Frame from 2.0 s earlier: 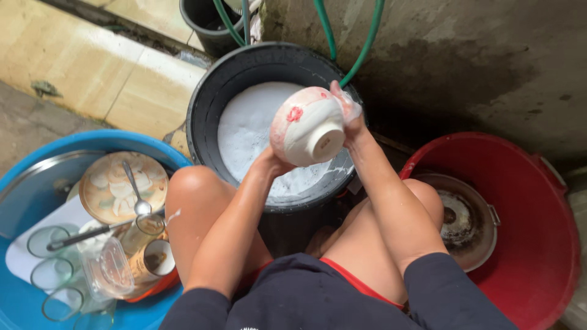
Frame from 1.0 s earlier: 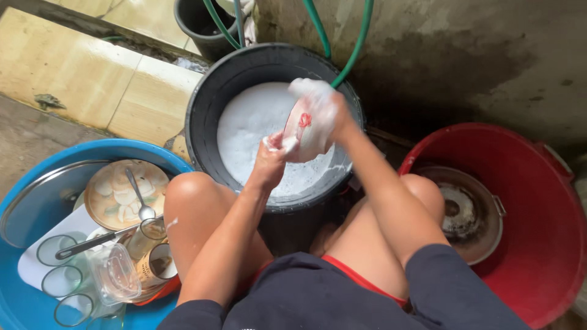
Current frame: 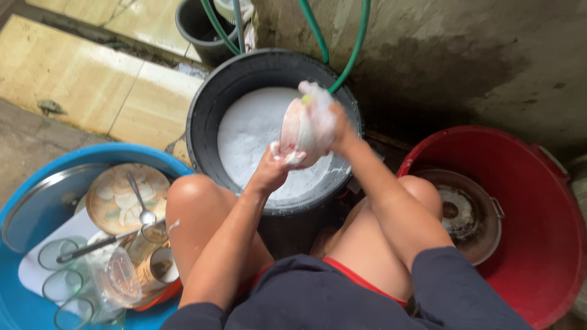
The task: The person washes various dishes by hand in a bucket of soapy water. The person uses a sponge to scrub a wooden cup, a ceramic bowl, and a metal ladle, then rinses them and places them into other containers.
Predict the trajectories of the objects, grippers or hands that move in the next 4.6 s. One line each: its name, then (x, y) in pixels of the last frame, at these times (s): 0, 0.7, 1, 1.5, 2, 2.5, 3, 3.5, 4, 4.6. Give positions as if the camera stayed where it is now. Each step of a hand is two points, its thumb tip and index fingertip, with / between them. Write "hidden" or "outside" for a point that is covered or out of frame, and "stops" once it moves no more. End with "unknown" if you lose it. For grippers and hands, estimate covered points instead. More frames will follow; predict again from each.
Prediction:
white ceramic bowl with pink pattern: (300, 131) (292, 128) (292, 128) (317, 141) (310, 135) (310, 122) (299, 133) (294, 128) (302, 132) (296, 126)
yellow and green sponge: (312, 103) (310, 101) (315, 105) (334, 99) (298, 147) (351, 110) (342, 123) (331, 141) (296, 149) (309, 107)
left hand: (302, 156)/(304, 150) (293, 146)/(299, 137) (290, 152)/(297, 144) (297, 172)/(306, 155) (308, 158)/(311, 143) (282, 144)/(288, 129) (275, 120)/(291, 115) (266, 117)/(285, 110) (281, 139)/(285, 113) (273, 119)/(279, 105)
right hand: (304, 108)/(301, 85) (306, 117)/(309, 117) (317, 119)/(313, 113) (340, 107)/(327, 101) (294, 151)/(293, 136) (347, 98)/(324, 101) (317, 129)/(302, 131) (306, 144)/(298, 115) (284, 167)/(284, 153) (304, 126)/(297, 118)

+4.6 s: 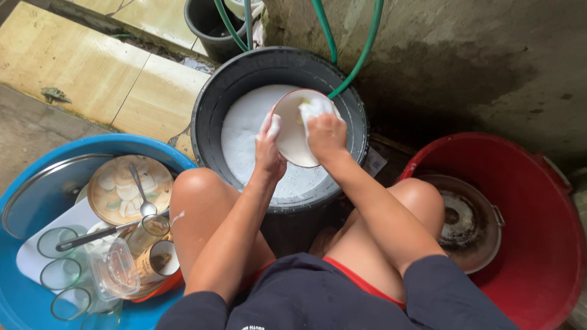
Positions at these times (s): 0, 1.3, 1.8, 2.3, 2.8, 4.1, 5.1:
white ceramic bowl with pink pattern: (301, 127) (312, 138) (309, 125) (316, 140) (305, 166) (315, 150) (287, 109)
yellow and green sponge: (314, 109) (305, 155) (296, 150) (395, 105) (311, 131) (330, 147) (307, 147)
left hand: (277, 120)/(284, 106) (277, 123)/(288, 109) (272, 119)/(286, 110) (292, 135)/(297, 131) (311, 152)/(319, 148) (283, 164)/(275, 163) (276, 113)/(267, 85)
right hand: (308, 128)/(301, 119) (304, 156)/(299, 146) (288, 181)/(294, 155) (374, 97)/(371, 101) (299, 148)/(290, 137) (303, 150)/(312, 147) (300, 121)/(297, 127)

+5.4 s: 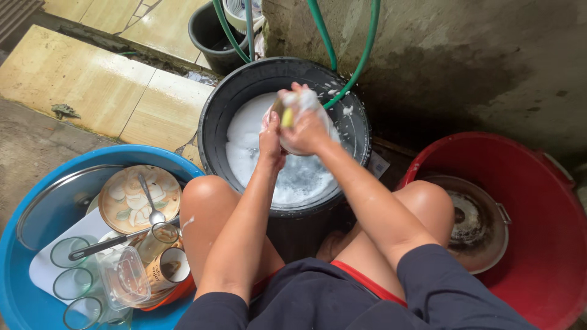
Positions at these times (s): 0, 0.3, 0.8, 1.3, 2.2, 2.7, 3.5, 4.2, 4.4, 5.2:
white ceramic bowl with pink pattern: (286, 124) (297, 125) (306, 129) (319, 143) (316, 151) (308, 135) (281, 161) (301, 102) (305, 113) (303, 161)
yellow and green sponge: (290, 116) (312, 127) (294, 138) (337, 110) hidden hidden (291, 184) (327, 136) (343, 114) (289, 177)
left hand: (275, 113)/(277, 103) (268, 118)/(276, 109) (275, 125)/(289, 118) (295, 136)/(300, 131) (318, 142)/(329, 142) (287, 139)/(283, 121) (279, 168)/(266, 178) (284, 108)/(282, 104) (283, 121)/(295, 110) (281, 149)/(293, 142)
right hand: (281, 123)/(288, 97) (293, 158)/(290, 135) (289, 152)/(291, 134) (326, 101)/(327, 96) (308, 110)/(297, 117) (324, 136)/(331, 122) (289, 171)/(285, 171) (325, 113)/(322, 101) (331, 116)/(335, 100) (277, 201)/(272, 176)

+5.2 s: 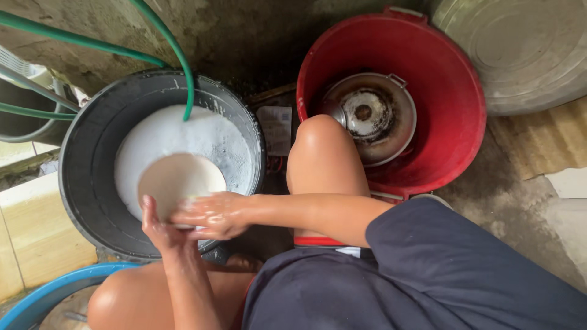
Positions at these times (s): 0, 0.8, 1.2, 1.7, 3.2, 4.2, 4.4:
white ceramic bowl with pink pattern: (181, 186) (185, 184) (191, 184) (187, 192) (445, 148) (391, 168) (374, 156)
yellow and green sponge: (186, 207) (130, 157) (132, 210) (191, 161) (449, 150) (422, 143) (386, 154)
left hand: (143, 199)/(156, 178) (155, 192)/(169, 171) (180, 170)/(182, 160) (169, 189)/(172, 177) (203, 159)/(191, 145) (144, 182)/(130, 173) (52, 231)/(43, 226)
right hand: (191, 239)/(172, 219) (102, 136)/(112, 146) (136, 233)/(111, 225) (157, 163)/(156, 164) (423, 149)/(451, 146) (389, 144)/(434, 133) unknown

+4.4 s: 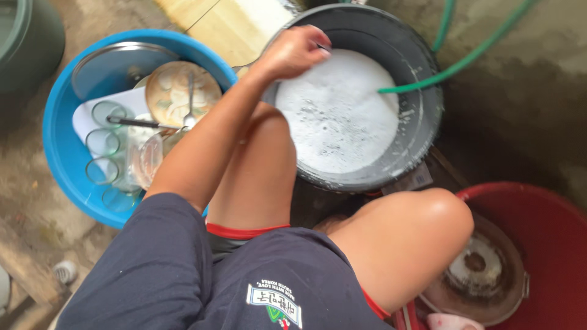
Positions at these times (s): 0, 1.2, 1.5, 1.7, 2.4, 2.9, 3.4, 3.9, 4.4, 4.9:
yellow and green sponge: (456, 322) (321, 137) (345, 65) (380, 47) (393, 74) (399, 75) (406, 94) (399, 96) (393, 92) (404, 108)
metal spoon: (190, 104) (233, 73) (323, 72) (351, 82) (373, 100) (376, 103) (380, 123) (378, 130) (371, 120) (394, 121)
left hand: (323, 58)/(321, 48) (217, 74)/(219, 75) (315, 82)/(312, 90) (358, 86)/(361, 88) (374, 104)/(376, 115) (369, 118)/(377, 118) (381, 124)/(375, 134) (378, 139)/(377, 143) (375, 134)/(382, 137) (388, 127)/(377, 147)

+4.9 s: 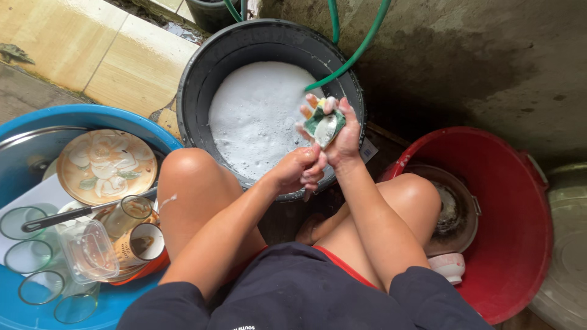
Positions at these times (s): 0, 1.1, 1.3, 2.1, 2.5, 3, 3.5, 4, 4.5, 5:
yellow and green sponge: (324, 122) (325, 108) (315, 124) (431, 281) (390, 277) (436, 217) (385, 94) (155, 119) (258, 108) (272, 158)
metal spoon: (321, 139) (309, 145) (302, 156) (422, 260) hidden hidden hidden hidden hidden hidden
metal ladle with black handle: (90, 211) (90, 211) (90, 211) (90, 211) (90, 211) (90, 211) (90, 211) (94, 206) (28, 156) (201, 104)
left hand: (318, 144)/(316, 166) (307, 151)/(300, 162) (313, 155)/(306, 173) (366, 160)/(363, 159) (312, 163)/(311, 161) (310, 156)/(310, 151) (252, 137)/(253, 133) (89, 197)/(90, 193) (20, 161)/(16, 162) (185, 121)/(189, 121)
right hand: (343, 98)/(332, 115) (312, 107)/(316, 101) (309, 116)/(315, 117) (420, 265)/(418, 264) (388, 270)/(388, 267) (418, 216)/(420, 215) (365, 118)/(374, 107) (137, 110)/(129, 100) (244, 102)/(244, 92) (266, 144)/(268, 147)

